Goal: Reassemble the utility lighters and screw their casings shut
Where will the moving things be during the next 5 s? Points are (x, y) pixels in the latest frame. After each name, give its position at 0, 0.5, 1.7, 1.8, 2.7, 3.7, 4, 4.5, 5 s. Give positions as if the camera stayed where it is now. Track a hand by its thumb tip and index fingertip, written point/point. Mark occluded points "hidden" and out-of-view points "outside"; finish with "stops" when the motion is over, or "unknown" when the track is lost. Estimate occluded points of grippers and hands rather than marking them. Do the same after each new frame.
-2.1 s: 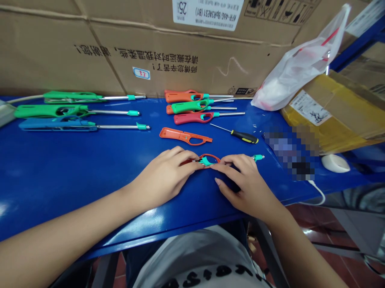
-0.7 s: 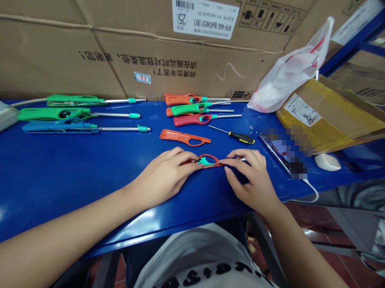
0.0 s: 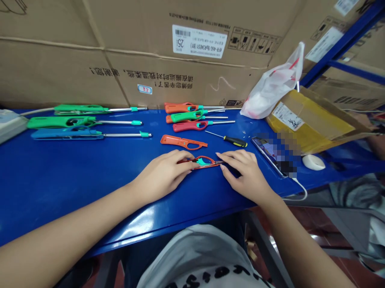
orange lighter casing half: (182, 142) (185, 141) (192, 163) (192, 163) (193, 163) (195, 164) (192, 160) (196, 160) (195, 167)
left hand: (190, 170)/(200, 167) (176, 151)/(182, 143) (183, 172)/(188, 162) (183, 171)/(188, 162) (182, 172)/(187, 163) (187, 168)/(187, 166) (192, 164)/(192, 166) (199, 170)/(200, 157) (198, 176)/(204, 164)
right hand: (223, 165)/(216, 157) (205, 148)/(204, 147) (218, 164)/(215, 162) (218, 164)/(214, 162) (217, 166)/(215, 163) (212, 167)/(208, 161) (211, 161)/(207, 156) (211, 166)/(204, 157) (208, 169)/(201, 159)

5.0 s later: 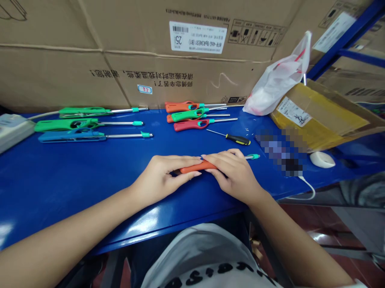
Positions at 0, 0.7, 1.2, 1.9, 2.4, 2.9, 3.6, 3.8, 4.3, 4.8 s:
orange utility lighter with metal nozzle: (202, 166) (199, 156) (197, 168) (176, 154) (184, 165) (184, 161) (194, 168) (195, 168) (196, 160) (202, 162)
orange lighter casing half: (196, 166) (193, 154) (194, 166) (168, 151) (178, 162) (177, 158) (185, 165) (186, 165) (187, 158) (195, 160)
left hand: (199, 176)/(205, 164) (182, 159)/(186, 150) (192, 174)/(196, 167) (170, 156)/(175, 153) (180, 168)/(187, 164) (179, 163)/(181, 162) (193, 171)/(192, 172) (193, 171)/(193, 171) (190, 165)/(184, 169) (193, 173)/(198, 160)
right hand: (209, 168)/(202, 159) (217, 160)/(216, 159) (210, 165)/(209, 165) (223, 157)/(223, 152) (214, 166)/(211, 167) (215, 164)/(214, 162) (210, 171)/(206, 170) (210, 171)/(207, 170) (213, 165)/(214, 161) (222, 162)/(218, 161)

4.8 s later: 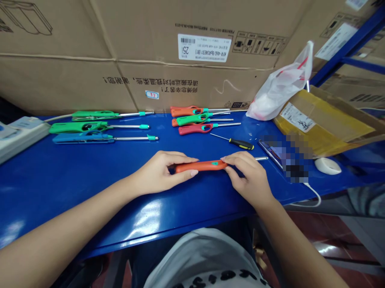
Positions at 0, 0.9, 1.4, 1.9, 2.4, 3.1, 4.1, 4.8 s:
orange utility lighter with metal nozzle: (206, 166) (203, 158) (201, 162) (203, 159) (205, 158) (205, 157) (209, 162) (208, 162)
black and yellow screwdriver: (236, 142) (232, 139) (235, 142) (249, 135) (280, 138) (276, 138) (224, 118) (216, 128)
left hand: (197, 176)/(202, 163) (192, 161)/(192, 151) (190, 164)/(192, 156) (192, 164)/(194, 156) (189, 165)/(195, 154) (190, 165)/(196, 154) (197, 165)/(197, 152) (189, 156)/(190, 153)
right hand: (226, 166)/(222, 165) (233, 146)/(230, 137) (240, 147)/(236, 143) (248, 139)/(249, 134) (287, 129)/(286, 133) (284, 129)/(282, 133) (234, 92)/(232, 104) (225, 108)/(223, 117)

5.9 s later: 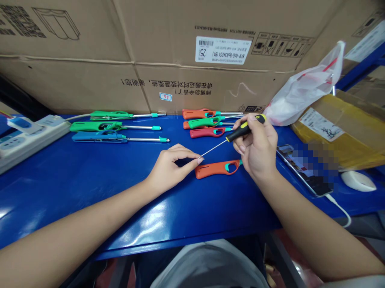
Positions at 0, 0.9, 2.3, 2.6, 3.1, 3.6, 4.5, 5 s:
orange utility lighter with metal nozzle: (223, 168) (223, 168) (220, 169) (219, 169) (215, 169) (219, 169) (219, 169) (216, 169)
black and yellow screwdriver: (236, 134) (237, 134) (217, 140) (216, 144) (211, 145) (207, 148) (210, 149) (206, 150)
left hand: (202, 160)/(204, 159) (202, 161)/(204, 160) (204, 179)/(205, 167) stops
right hand: (250, 112)/(246, 122) (251, 112)/(247, 123) (213, 124)/(215, 126) (211, 130)/(213, 131) (201, 144)/(200, 130) (207, 145)/(200, 127) (204, 148)/(200, 127) (203, 145)/(189, 129)

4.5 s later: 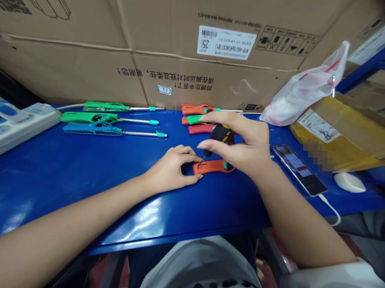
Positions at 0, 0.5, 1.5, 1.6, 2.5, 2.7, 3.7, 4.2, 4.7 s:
orange utility lighter with metal nozzle: (217, 166) (214, 167) (212, 167) (209, 167) (215, 167) (215, 166) (212, 167) (209, 168) (206, 168)
right hand: (204, 144)/(200, 122) (203, 140)/(189, 123) (206, 142)/(186, 115) (196, 150)/(186, 127) (201, 146)/(197, 124) (210, 141)/(196, 120) (207, 153)/(189, 131) (203, 154)/(188, 135) (198, 155)/(188, 133)

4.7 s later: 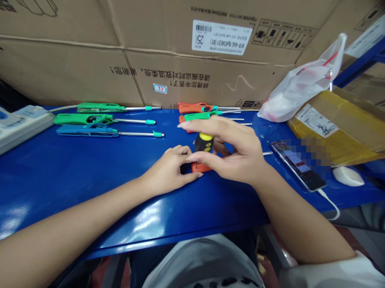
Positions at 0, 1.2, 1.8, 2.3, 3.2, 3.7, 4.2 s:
right hand: (193, 154)/(183, 132) (204, 148)/(179, 125) (198, 151)/(178, 137) (198, 148)/(193, 132) (201, 150)/(185, 132) (207, 146)/(193, 122) (207, 147)/(193, 117)

